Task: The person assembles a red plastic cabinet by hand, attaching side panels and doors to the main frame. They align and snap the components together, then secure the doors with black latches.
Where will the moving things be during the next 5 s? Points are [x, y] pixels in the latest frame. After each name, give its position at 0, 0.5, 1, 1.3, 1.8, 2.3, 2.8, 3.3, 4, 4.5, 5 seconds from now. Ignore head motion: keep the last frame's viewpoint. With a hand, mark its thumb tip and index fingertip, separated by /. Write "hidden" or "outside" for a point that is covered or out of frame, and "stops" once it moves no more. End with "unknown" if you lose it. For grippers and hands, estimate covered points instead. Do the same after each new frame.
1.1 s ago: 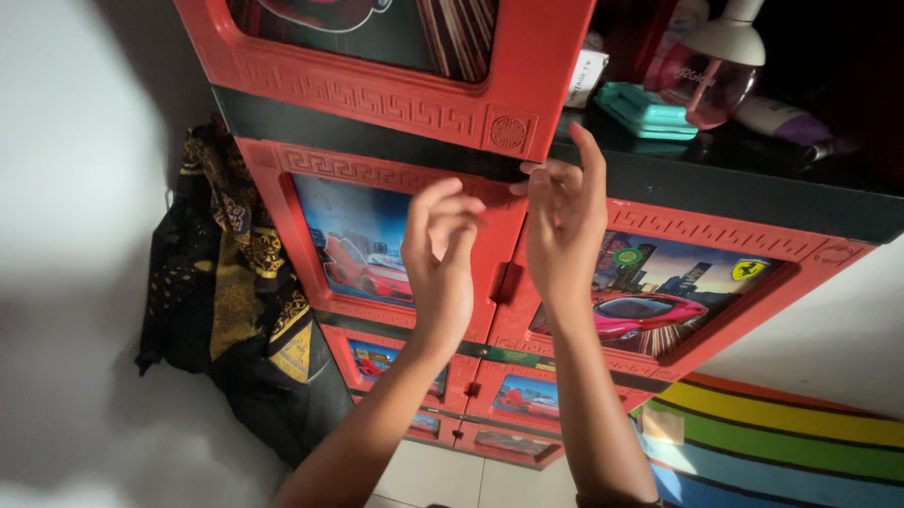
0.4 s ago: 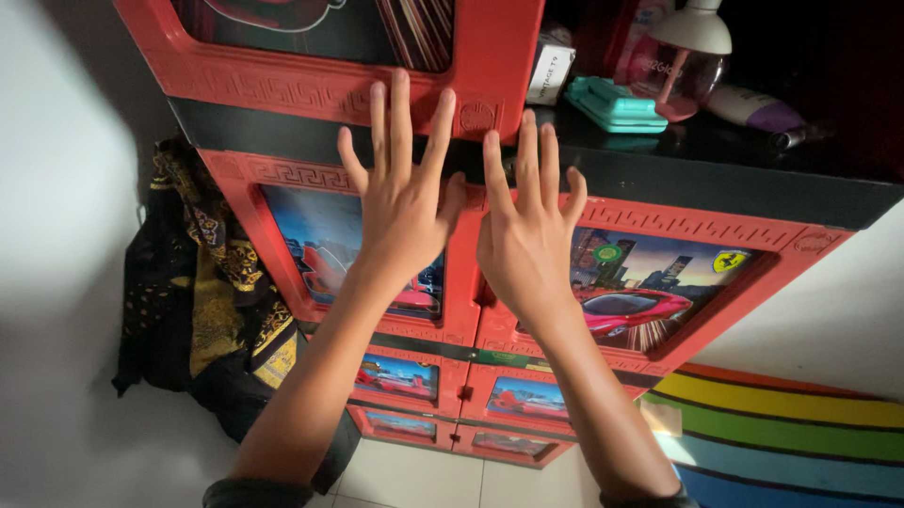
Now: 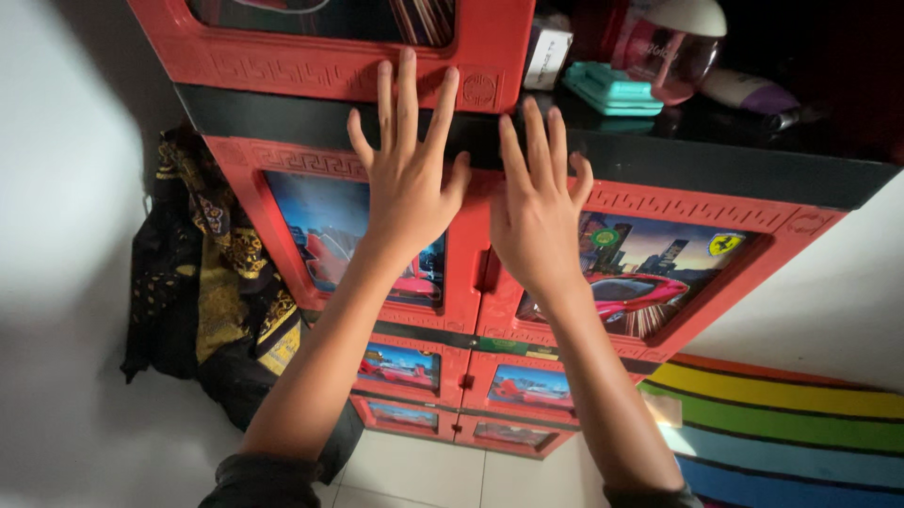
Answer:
left hand: [459, 159]/[449, 72] [534, 66]/outside [521, 78]/outside [601, 144]/[598, 60] [727, 184]/[765, 134] [724, 188]/[765, 133] [724, 187]/[766, 136] [725, 193]/[768, 137] [725, 193]/[767, 137] [743, 189]/[776, 136] outside
right hand: [508, 187]/[509, 119] [556, 202]/[561, 139] [575, 204]/[581, 146] [867, 208]/outside outside outside outside outside outside outside outside

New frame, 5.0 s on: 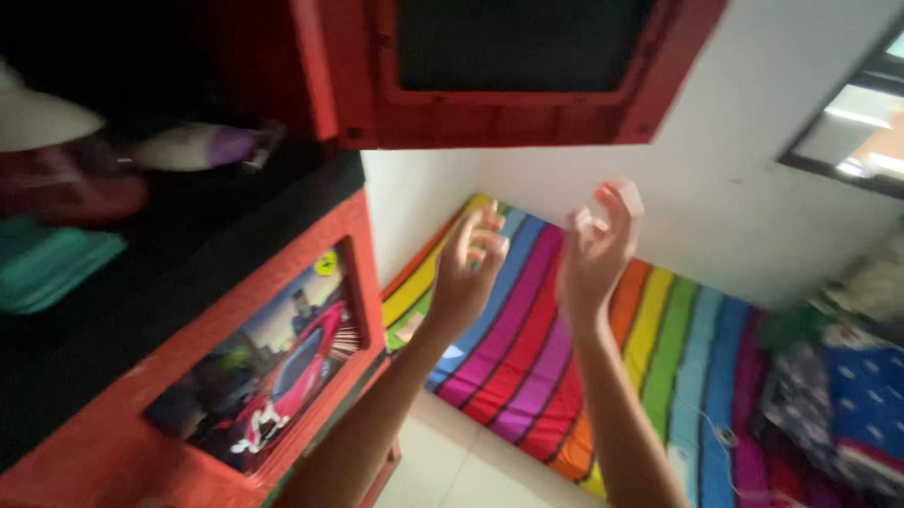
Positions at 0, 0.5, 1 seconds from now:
red cabinet door with dark inner panel: [516, 49] [517, 34] [545, 44]
left hand: [504, 238]/[493, 202] [575, 129]/[575, 124] [595, 134]/[603, 141]
right hand: [576, 202]/[613, 176] [661, 127]/[658, 99] [676, 134]/[665, 111]

